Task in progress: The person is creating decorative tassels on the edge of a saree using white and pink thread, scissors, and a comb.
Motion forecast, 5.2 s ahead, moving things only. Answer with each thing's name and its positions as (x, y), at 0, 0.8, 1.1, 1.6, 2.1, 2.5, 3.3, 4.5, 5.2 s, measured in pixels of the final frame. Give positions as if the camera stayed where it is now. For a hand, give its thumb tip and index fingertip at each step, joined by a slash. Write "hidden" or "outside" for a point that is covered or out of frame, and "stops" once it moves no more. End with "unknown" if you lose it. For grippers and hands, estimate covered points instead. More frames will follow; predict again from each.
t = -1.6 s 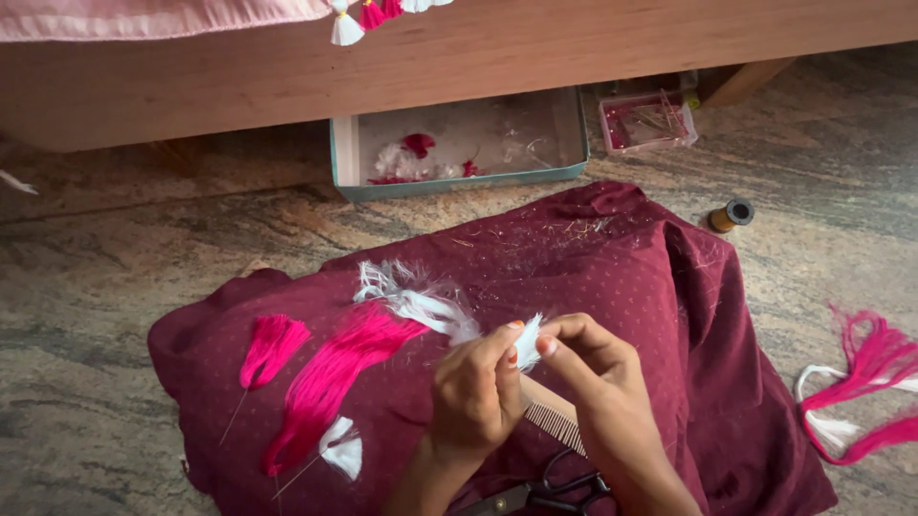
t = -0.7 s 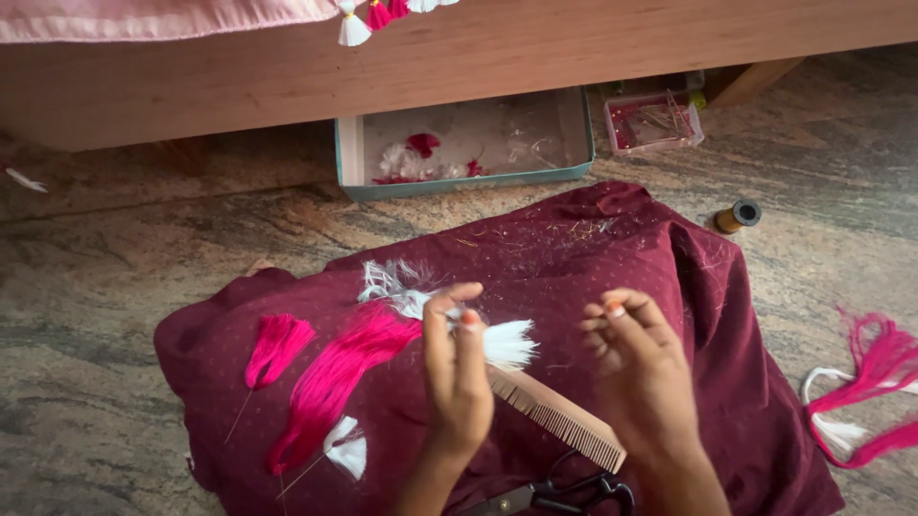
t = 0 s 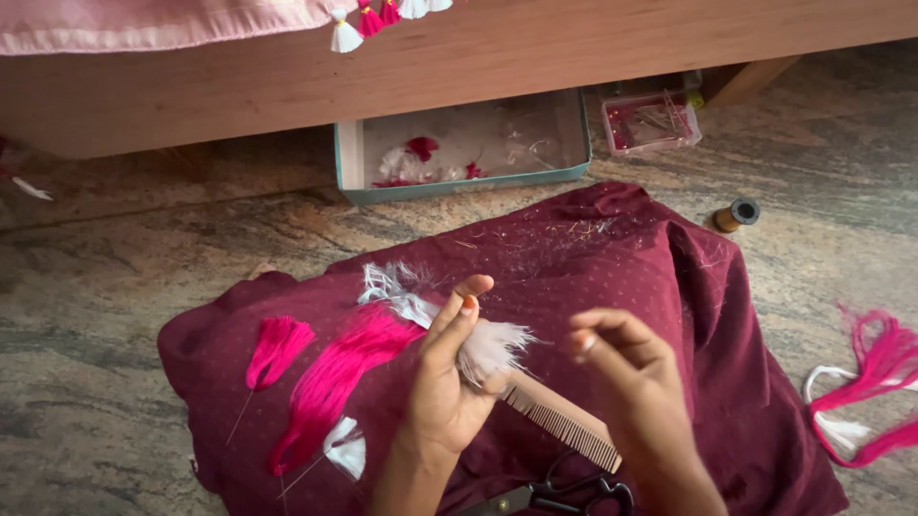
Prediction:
long white thread bundle: (473, 341) (433, 316) (436, 315) (441, 316) (444, 317) (450, 321) (473, 322) (433, 318) (424, 316)
thin metal needle with thread loop: hidden hidden hidden hidden hidden hidden hidden (614, 309) (558, 355)
left hand: (469, 307)/(485, 281) (507, 327)/(510, 302) (511, 329)/(514, 303) (515, 328)/(520, 304) (504, 349)/(513, 293) (567, 400)/(550, 365) (534, 378)/(532, 366) (511, 340)/(518, 332) (517, 350)/(525, 345)
right hand: (585, 343)/(581, 323) (567, 349)/(562, 334) (546, 355)/(544, 345) (555, 349)/(552, 347) (514, 388)/(508, 330) (560, 402)/(539, 387) (693, 312)/(689, 301) (632, 338)/(623, 319) (568, 363)/(563, 363)

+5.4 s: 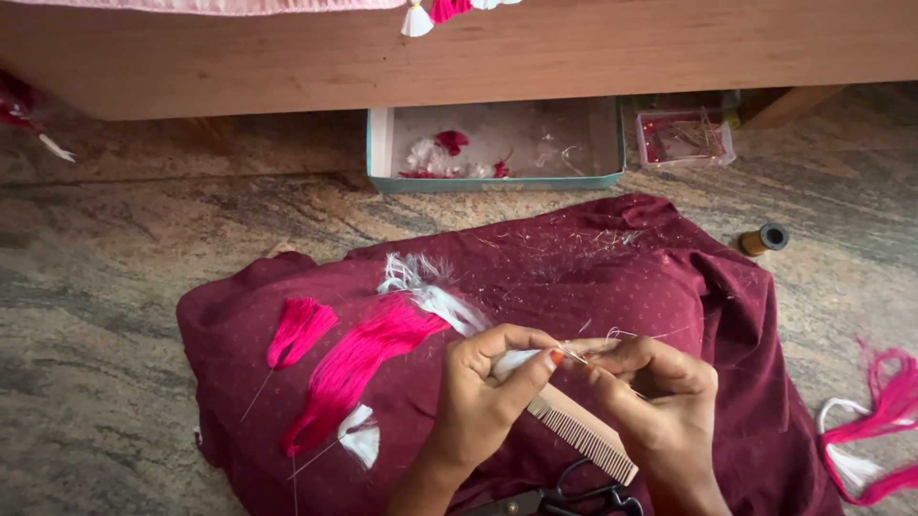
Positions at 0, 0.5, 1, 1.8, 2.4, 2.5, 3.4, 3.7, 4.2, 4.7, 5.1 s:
long white thread bundle: (456, 311) (456, 311) (451, 314) (453, 311) (450, 314) (448, 314) (447, 313) (449, 314) (450, 314) (458, 330) (459, 330)
thin metal needle with thread loop: (588, 364) (576, 361) (548, 366) (553, 395) (539, 395) (547, 398) (551, 397) (555, 393) (567, 363) (577, 338) (584, 320)
left hand: (550, 355)/(558, 351) (550, 351)/(556, 351) (533, 340)/(543, 343) (527, 342)/(535, 347) (526, 335)/(543, 324) (548, 363)/(545, 327) (541, 329)/(544, 341) (516, 316)/(535, 322) (581, 395)/(554, 349) (586, 345)/(568, 323) (569, 304)/(568, 307)
right hand: (597, 373)/(593, 373) (589, 374)/(587, 372) (558, 377)/(553, 362) (546, 358)/(542, 333) (559, 342)/(549, 343) (557, 342)/(546, 341) (557, 351)/(550, 332) (563, 346)/(554, 341) (557, 344)/(551, 346) (591, 320)/(586, 323) (592, 341)/(579, 332)

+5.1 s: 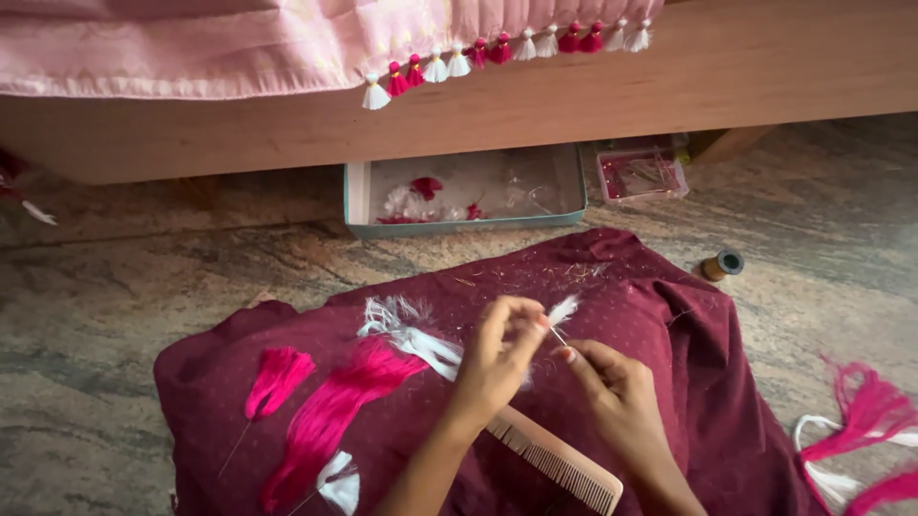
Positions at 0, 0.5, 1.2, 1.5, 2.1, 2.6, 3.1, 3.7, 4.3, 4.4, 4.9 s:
long white thread bundle: (440, 355) (435, 348) (424, 344) (415, 338) (486, 323) (494, 310) (612, 282) (658, 217) (667, 243) (663, 244) (648, 242)
thin metal needle with thread loop: (559, 338) (556, 349) (537, 327) (540, 292) (526, 313) (522, 313) hidden hidden hidden hidden hidden
left hand: (544, 324)/(543, 326) (544, 345)/(535, 341) (519, 326)/(516, 346) (506, 314)/(502, 337) (491, 296)/(515, 315) (510, 307)/(526, 320) (577, 401)/(574, 425) (545, 348)/(562, 364) (627, 345)/(638, 365) (629, 336)/(641, 355) (612, 337)/(622, 357)
right hand: (568, 359)/(556, 350) (563, 362)/(558, 345) (554, 338)/(549, 319) (553, 304)/(550, 286) (547, 330)/(542, 309) (543, 323)/(541, 307) (652, 226)/(654, 245) (753, 140)/(760, 155) (736, 169)/(736, 203) (720, 170)/(719, 198) (687, 163)/(689, 187)

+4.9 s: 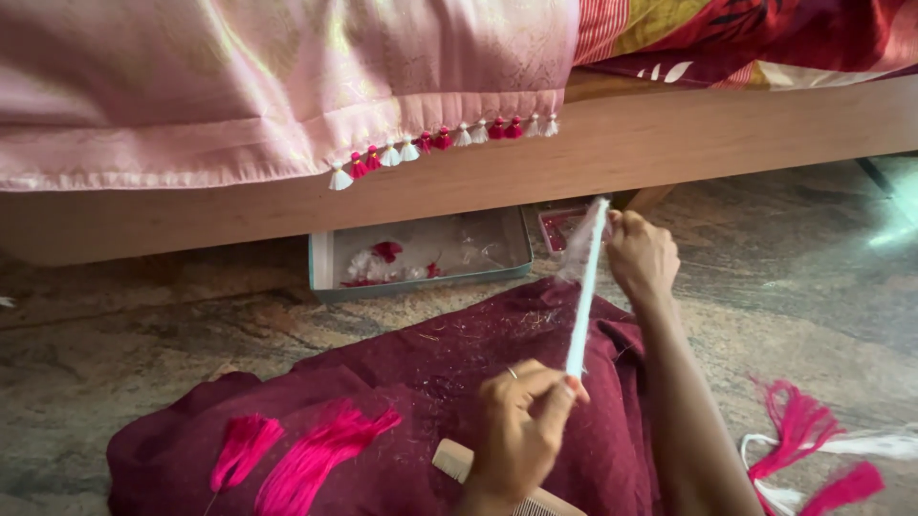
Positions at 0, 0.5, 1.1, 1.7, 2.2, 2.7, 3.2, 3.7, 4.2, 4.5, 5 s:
long white thread bundle: (587, 284) (553, 277) (611, 318) (626, 309) (661, 358) (599, 303) (608, 294) (618, 338) (590, 363) (577, 369) (555, 387)
peach plastic comb: (516, 496) (516, 496) (516, 496) (516, 496) (516, 496) (516, 496) (505, 483) (673, 375) (524, 404) (549, 366) (575, 316)
thin metal needle with thread loop: hidden hidden hidden hidden hidden hidden (671, 186) (582, 408) hidden hidden hidden
left hand: (562, 373)/(572, 390) (512, 335)/(507, 328) (650, 248)/(658, 237) (671, 267)/(669, 273) (639, 318)/(634, 321) (632, 262)/(648, 222) (656, 217)/(662, 210) (580, 377)/(591, 381) (530, 433)/(540, 434) (523, 441)/(531, 447) (505, 444)/(513, 451)
right hand: (614, 212)/(619, 231) (610, 217)/(622, 227) (681, 222)/(678, 217) (693, 134)/(678, 172) (657, 180)/(663, 232) (651, 166)/(602, 178) (523, 509)/(532, 476) (650, 431)/(646, 431) (600, 427)/(588, 405) (607, 396)/(601, 381) (593, 356)/(596, 334)

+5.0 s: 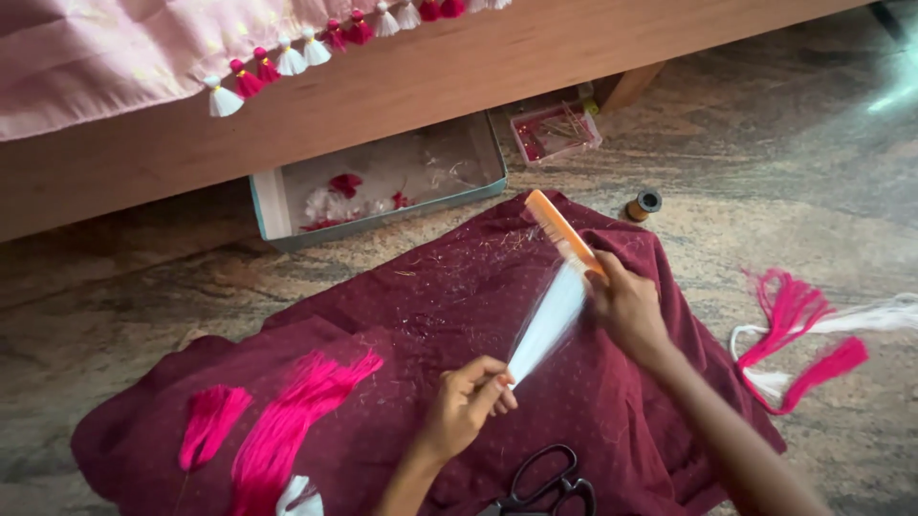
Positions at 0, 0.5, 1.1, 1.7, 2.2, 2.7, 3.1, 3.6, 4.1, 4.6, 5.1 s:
long white thread bundle: (551, 318) (543, 326) (540, 337) (544, 331) (541, 335) (544, 335) (549, 329) (541, 335) (531, 350) (598, 305) (693, 241)
peach plastic comb: (565, 239) (561, 233) (517, 315) (577, 270) (652, 257) (606, 290) (525, 366) (565, 317) (690, 266) (749, 315) (772, 311)
thin metal needle with thread loop: hidden hidden hidden (472, 384) (476, 388) (480, 392) (483, 395) (479, 399) (473, 409) hidden hidden
left hand: (501, 381)/(510, 387) (477, 395)/(485, 400) (475, 404)/(484, 410) (472, 401)/(479, 402) (469, 403)/(476, 404) (483, 403)/(489, 407) (478, 407)/(482, 410) (473, 413)/(477, 410) (464, 415)/(469, 415) (665, 305)/(676, 299) (623, 293)/(634, 296)
right hand: (591, 282)/(592, 258) (607, 272)/(596, 257) (591, 330)/(564, 317) (628, 327)/(623, 314) (657, 318)/(652, 311) (649, 332)/(645, 323) (603, 380)/(581, 361) (631, 355)/(622, 343) (697, 327)/(695, 318) (739, 352)/(731, 351) (746, 360)/(738, 358)

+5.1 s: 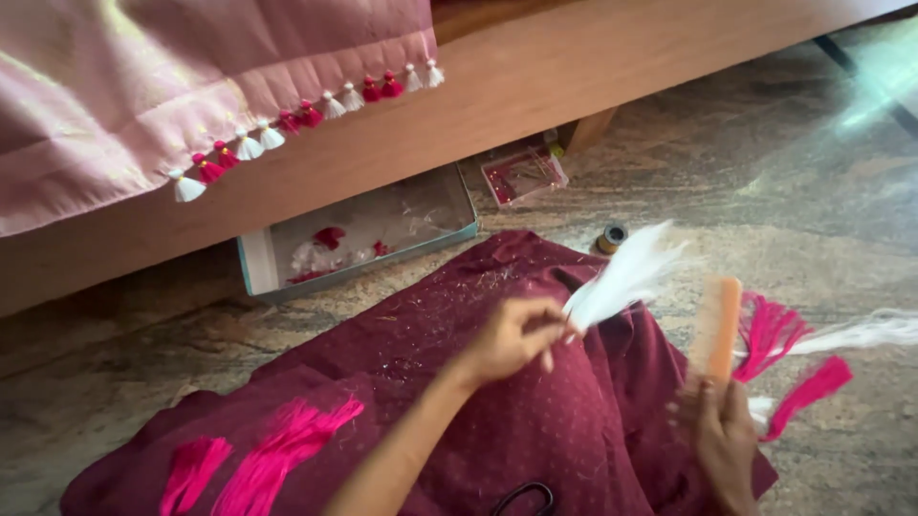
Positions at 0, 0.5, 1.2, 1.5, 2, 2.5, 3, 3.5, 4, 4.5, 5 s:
long white thread bundle: (625, 277) (573, 360) (528, 388) (549, 370) (538, 381) (517, 388) (509, 386) (505, 389) (501, 388) (496, 396) (353, 397)
peach plastic comb: (716, 337) (656, 312) (566, 356) (619, 318) (630, 320) (628, 336) (577, 355) (596, 327) (582, 328) (611, 316) (521, 331)
thin metal needle with thread loop: hidden hidden hidden hidden hidden hidden hidden hidden hidden (423, 454) (297, 346)
left hand: (567, 329)/(579, 331) (513, 399)/(523, 398) (456, 428)/(467, 425) (472, 430)/(486, 424) (457, 440)/(470, 434) (439, 429)/(445, 408) (444, 435)/(448, 416) (436, 441)/(438, 425) (437, 442)/(439, 426) (429, 446)/(432, 430) (305, 362)/(308, 343)
right hand: (704, 385)/(699, 383) (644, 360)/(642, 359) (611, 404)/(596, 385) (627, 366)/(630, 361) (654, 367)/(652, 358) (653, 401)/(646, 386) (636, 401)/(621, 373) (621, 384)/(614, 367) (622, 380)/(615, 359) (623, 352)/(626, 352) (544, 345)/(560, 327)

